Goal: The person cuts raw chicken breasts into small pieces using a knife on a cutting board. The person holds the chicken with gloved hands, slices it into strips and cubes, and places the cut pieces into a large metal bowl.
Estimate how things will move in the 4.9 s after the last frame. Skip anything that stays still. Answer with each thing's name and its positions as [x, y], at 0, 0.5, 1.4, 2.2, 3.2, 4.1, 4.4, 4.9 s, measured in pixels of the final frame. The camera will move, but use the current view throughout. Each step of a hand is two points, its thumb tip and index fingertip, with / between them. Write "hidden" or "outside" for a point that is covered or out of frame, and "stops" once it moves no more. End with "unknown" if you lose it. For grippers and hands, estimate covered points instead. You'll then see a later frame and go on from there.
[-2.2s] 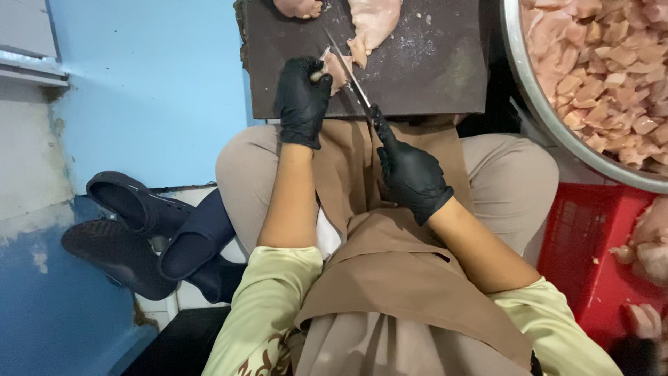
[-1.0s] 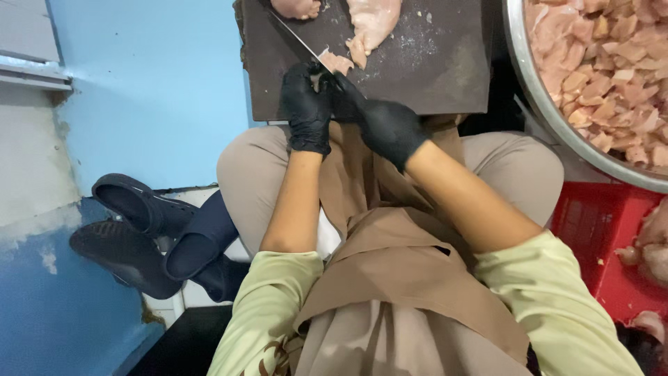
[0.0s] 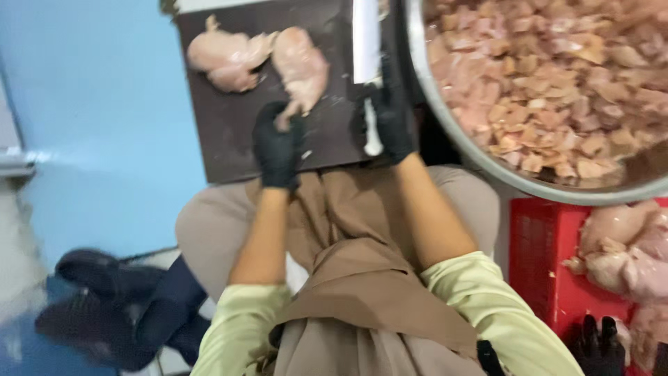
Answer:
white-handled kitchen knife: [367, 63] [365, 81] [376, 72] [377, 75] [341, 89] [347, 116] [341, 90] [390, 72]
raw chicken breast piece: [301, 67] [301, 67] [297, 72] [326, 82] [318, 98] [307, 107] [310, 102] [291, 108]
small chicken trimming: hidden hidden hidden hidden hidden [335, 100] [335, 100] [355, 74]
left hand: [290, 108]/[288, 105] [339, 61]/[323, 46] [292, 97]/[286, 82] [304, 96]/[299, 67] [323, 98]/[317, 82] [322, 98]/[317, 81] [322, 100]/[318, 80] [346, 95]/[353, 77]
right hand: [368, 91]/[372, 67] [360, 82]/[361, 64] [375, 91]/[387, 58] [376, 93]/[391, 59] [360, 144]/[356, 103] [372, 174]/[362, 136] [356, 130]/[354, 97] [387, 93]/[405, 56]

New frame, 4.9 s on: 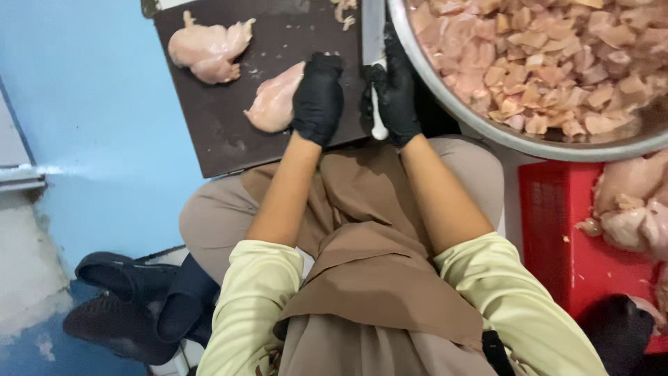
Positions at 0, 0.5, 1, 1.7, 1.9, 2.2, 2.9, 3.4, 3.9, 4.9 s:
white-handled kitchen knife: [374, 50] [374, 51] [366, 56] [354, 65] [349, 73] [332, 87] [318, 72] [313, 72] [319, 82] [338, 80]
raw chicken breast piece: [278, 99] [278, 99] [293, 96] [310, 78] [309, 78] [314, 80] [314, 79] [311, 77] [313, 80] [307, 85]
left hand: [333, 80]/[337, 60] [332, 18]/[320, 2] [295, 112]/[274, 89] [298, 67]/[280, 45] [290, 59]/[275, 40] [295, 57]/[283, 35] [302, 60]/[284, 41] [301, 66]/[287, 46] [303, 68]/[284, 48] [303, 83]/[289, 54]
right hand: [373, 72]/[388, 32] [369, 75]/[384, 31] [361, 77]/[373, 40] [359, 96]/[364, 69] [357, 109]/[363, 95] [350, 129]/[361, 125] [334, 110]/[344, 107] [336, 112]/[344, 104] [339, 120]/[347, 115] [352, 115]/[361, 112]

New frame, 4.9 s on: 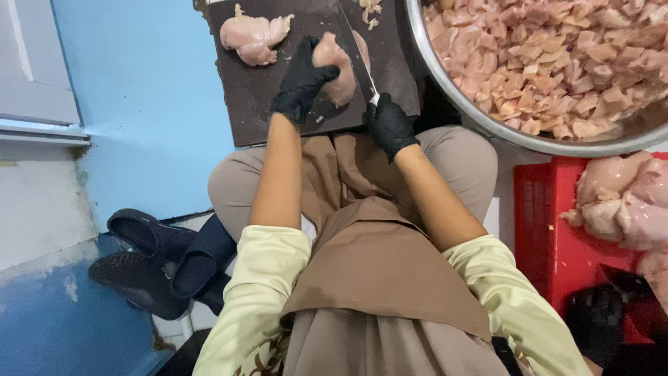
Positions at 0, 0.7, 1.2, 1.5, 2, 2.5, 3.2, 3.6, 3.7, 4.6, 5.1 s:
white-handled kitchen knife: [361, 69] [342, 70] [338, 69] [334, 66] [337, 68] [340, 68] [339, 65] [339, 67] [344, 72] [333, 46] [352, 52]
raw chicken breast piece: [334, 69] [327, 66] [327, 64] [329, 64] [329, 64] [331, 61] [329, 53] [330, 56] [333, 59] [324, 56] [329, 57]
short raw chicken strip: [361, 50] [352, 38] stops
left hand: [330, 67]/[320, 41] [317, 50]/[305, 35] [317, 48]/[306, 34] [318, 50]/[306, 35] [319, 49]/[308, 35] [321, 49]/[309, 36] [323, 50]/[311, 36] [322, 50]/[311, 35] [322, 48]/[310, 34] [319, 51]/[309, 34] [316, 51]/[309, 32]
right hand: [371, 102]/[378, 101] [358, 112]/[366, 108] [352, 109]/[362, 101] [351, 103]/[359, 98] [354, 105]/[364, 91] [355, 111]/[368, 100] [358, 97]/[362, 98] [362, 107]/[367, 101] [363, 105]/[365, 101] [348, 84]/[358, 77] [365, 97]/[378, 91]

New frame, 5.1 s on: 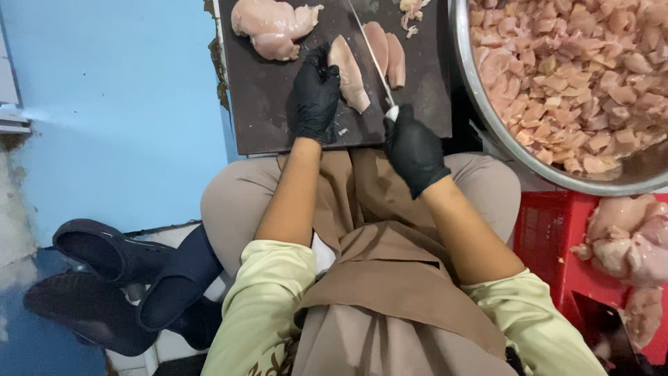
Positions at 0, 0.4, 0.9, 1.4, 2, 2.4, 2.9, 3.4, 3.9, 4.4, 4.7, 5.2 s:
white-handled kitchen knife: [378, 73] [367, 88] [356, 70] [366, 86] [352, 59] [356, 62] [351, 62] [350, 65] [352, 64] [355, 67] [369, 98] [374, 82]
raw chicken breast piece: [348, 74] [346, 76] [346, 71] [352, 73] [349, 68] [352, 69] [349, 67] [347, 66] [349, 63] [350, 60] [350, 72] [348, 76]
left hand: [334, 66]/[327, 45] [337, 63]/[329, 45] [340, 62]/[328, 43] [343, 62]/[333, 45] [344, 62]/[335, 45] [345, 62]/[335, 46] [345, 60]/[335, 46] [342, 59]/[333, 44] [344, 58]/[333, 43] [345, 59]/[336, 43] [346, 58]/[335, 42] [338, 65]/[330, 40]
right hand: [387, 122]/[400, 116] [383, 140]/[395, 133] [372, 119]/[383, 115] [380, 133]/[390, 129] [367, 102]/[379, 94] [367, 105]/[376, 105] [361, 99]/[373, 98] [358, 111]/[376, 104] [358, 114]/[376, 102] [362, 115]/[375, 109] [381, 152]/[391, 145] [385, 123]/[393, 119]

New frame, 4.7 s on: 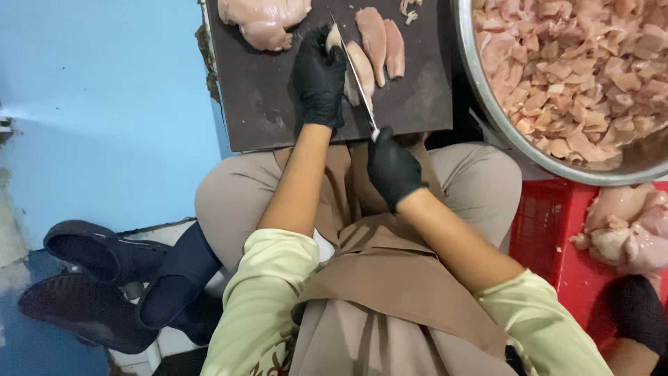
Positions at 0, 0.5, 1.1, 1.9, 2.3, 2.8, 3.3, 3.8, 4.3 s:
white-handled kitchen knife: [360, 90] [365, 73] [370, 54] [391, 41] [384, 48] [392, 44] [395, 51] stops
raw chicken breast piece: [341, 63] [340, 67] [318, 21] [339, 33] [336, 46] stops
thin raw chicken strip: [362, 71] [368, 58] [358, 62] stops
left hand: [337, 48]/[325, 31] [328, 56]/[319, 29] [334, 24]/outside [361, 41]/[331, 3] [354, 89]/[325, 55] [357, 91]/[324, 61] [359, 94]/[326, 64] [360, 101]/[327, 70] [364, 97]/[329, 64]
right hand: [373, 145]/[383, 138] [377, 115]/[386, 111] [389, 100]/[382, 101] [386, 81]/[384, 87] [382, 86]/[380, 84] [387, 85]/[386, 83] [388, 86]/[387, 83] [387, 89]/[387, 84] [388, 92]/[387, 89]

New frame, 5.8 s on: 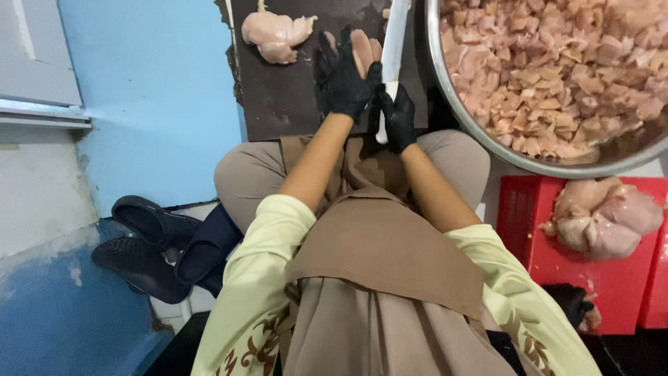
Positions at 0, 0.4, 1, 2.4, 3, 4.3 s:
white-handled kitchen knife: [391, 61] [396, 55] [413, 56] [382, 68] [372, 48] [369, 68]
raw chicken breast piece: [331, 44] [331, 35] [285, 51] stops
short raw chicken strip: [376, 50] [376, 50] [385, 49] [370, 61] [369, 57] [364, 57]
wide raw chicken strip: [361, 48] [359, 46] [317, 60] stops
left hand: [376, 67]/[345, 30] [342, 62]/[344, 43] [394, 71]/[378, 35] [363, 73]/[364, 56] [368, 71]/[367, 60] [356, 68]/[356, 57]
right hand: [383, 93]/[381, 87] [385, 89]/[383, 82] [397, 88]/[397, 79] [385, 118]/[393, 85] [373, 95]/[386, 62] [376, 120]/[379, 88]

